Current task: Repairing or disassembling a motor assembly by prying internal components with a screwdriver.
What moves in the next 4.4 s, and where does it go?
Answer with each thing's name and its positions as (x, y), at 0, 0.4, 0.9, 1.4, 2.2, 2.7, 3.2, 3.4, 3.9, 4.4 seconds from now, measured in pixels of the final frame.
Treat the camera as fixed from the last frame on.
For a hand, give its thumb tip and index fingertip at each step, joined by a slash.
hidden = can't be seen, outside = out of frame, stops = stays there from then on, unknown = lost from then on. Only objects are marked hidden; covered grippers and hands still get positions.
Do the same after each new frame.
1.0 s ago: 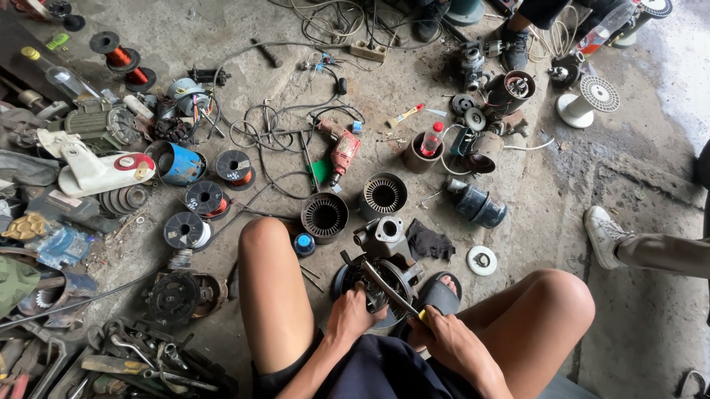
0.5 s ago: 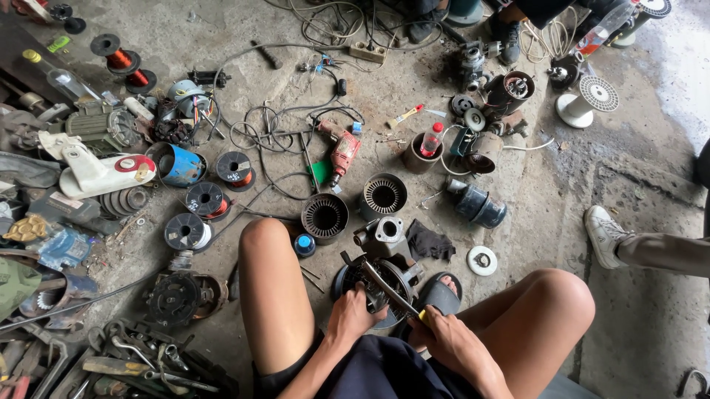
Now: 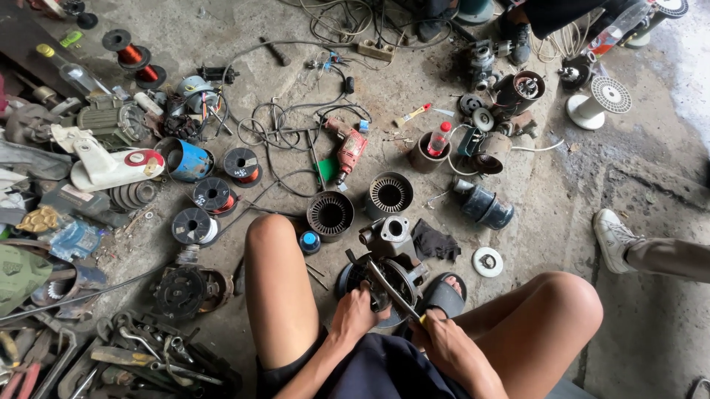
wire brush with yellow handle: (399, 299) (398, 308) (387, 296) (369, 277) (360, 283) (352, 276) (362, 288) (378, 304) (399, 319) (392, 327)
metal pump housing and rotor assembly: (389, 275) (378, 273) (371, 271) (368, 271) (364, 274) (362, 270) (366, 276) (366, 280) (377, 293) (373, 287)
left hand: (388, 308)/(366, 295) (369, 308)/(357, 290) (358, 311)/(346, 292) (354, 307)/(337, 286) (352, 311)/(336, 298) (351, 314)/(336, 304) (355, 322)/(334, 300) (356, 323)/(336, 302) (371, 337)/(350, 317) (366, 329)/(347, 309)
right hand: (418, 329)/(429, 332) (414, 335)/(423, 326) (402, 326)/(409, 314) (382, 307)/(393, 306) (375, 309)/(383, 297) (364, 304)/(378, 301) (375, 316)/(389, 309) (396, 330)/(415, 330) (414, 337)/(427, 351) (413, 348)/(422, 369)

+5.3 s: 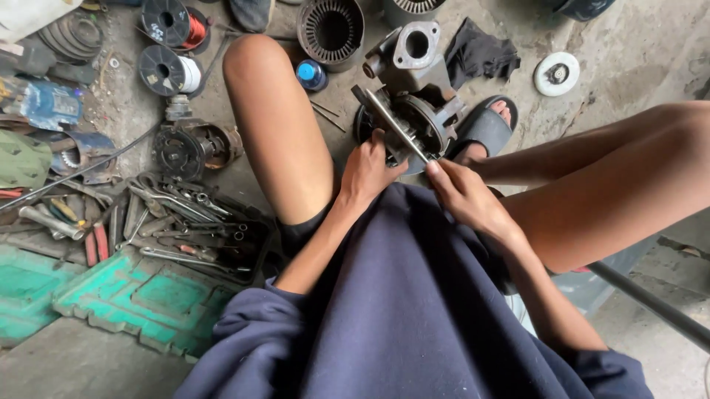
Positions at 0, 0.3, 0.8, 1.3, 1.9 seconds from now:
wire brush with yellow handle: (404, 135) (434, 161) (403, 129) (408, 112) (404, 145)
metal pump housing and rotor assembly: (413, 107) (413, 102) (409, 99) (406, 95) (391, 83)
left hand: (404, 156)/(382, 132) (407, 157)/(380, 130) (404, 154)/(379, 131) (403, 151)/(377, 132) (388, 142)/(359, 119)
right hand: (434, 164)/(437, 189) (455, 187)/(462, 213) (429, 162)/(436, 185) (434, 149)/(433, 172) (431, 169)/(438, 196)

